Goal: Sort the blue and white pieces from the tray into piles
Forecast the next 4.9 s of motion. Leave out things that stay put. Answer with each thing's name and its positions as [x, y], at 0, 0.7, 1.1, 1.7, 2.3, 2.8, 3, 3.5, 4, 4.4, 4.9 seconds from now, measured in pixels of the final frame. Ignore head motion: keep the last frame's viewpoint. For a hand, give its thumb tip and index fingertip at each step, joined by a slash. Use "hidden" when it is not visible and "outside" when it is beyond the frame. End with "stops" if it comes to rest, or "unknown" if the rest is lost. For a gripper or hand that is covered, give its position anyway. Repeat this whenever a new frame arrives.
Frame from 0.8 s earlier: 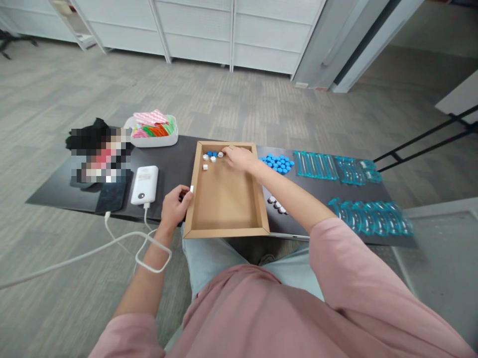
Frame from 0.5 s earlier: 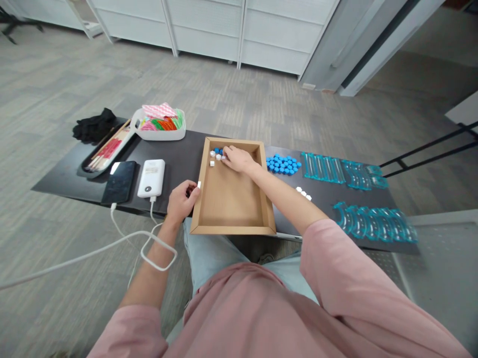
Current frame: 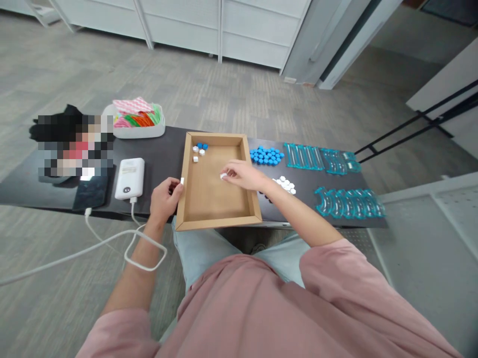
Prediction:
small white piece: [223, 176] [296, 187] stops
small white piece: [196, 159] [196, 159] [196, 159] [195, 159] [286, 180] [297, 200] [294, 196] stops
small white piece: [202, 152] [202, 152] [202, 152] [202, 152] [202, 152] [202, 152] [202, 152] [202, 152] [201, 166] [231, 186] [301, 197]
right hand: [223, 177]/[221, 177] [294, 191]/[294, 185] [300, 187]/[296, 178] [196, 162]/[194, 159] [285, 182]/[281, 177] [293, 203]/[293, 194] [298, 203]/[297, 193] [232, 174]/[227, 172] [202, 168]/[198, 166] [231, 190]/[227, 187] [297, 200]/[302, 195]

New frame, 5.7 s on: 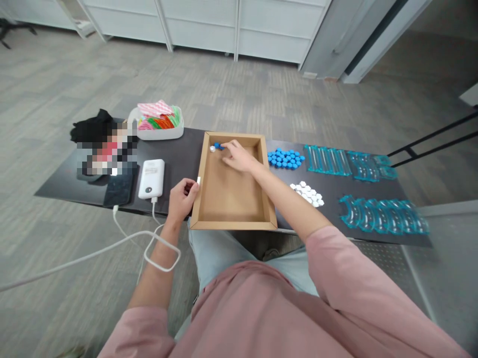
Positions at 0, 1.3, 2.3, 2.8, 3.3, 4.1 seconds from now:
small white piece: [212, 148] [212, 148] [212, 148] [222, 184] [333, 197] hidden
small blue piece: [222, 148] [284, 166] hidden hidden hidden hidden
right hand: [225, 159]/[219, 148] [280, 171]/[282, 164] [220, 158]/[215, 153] [223, 187]/[219, 187] [327, 197]/[327, 193] [290, 198]/[293, 199]

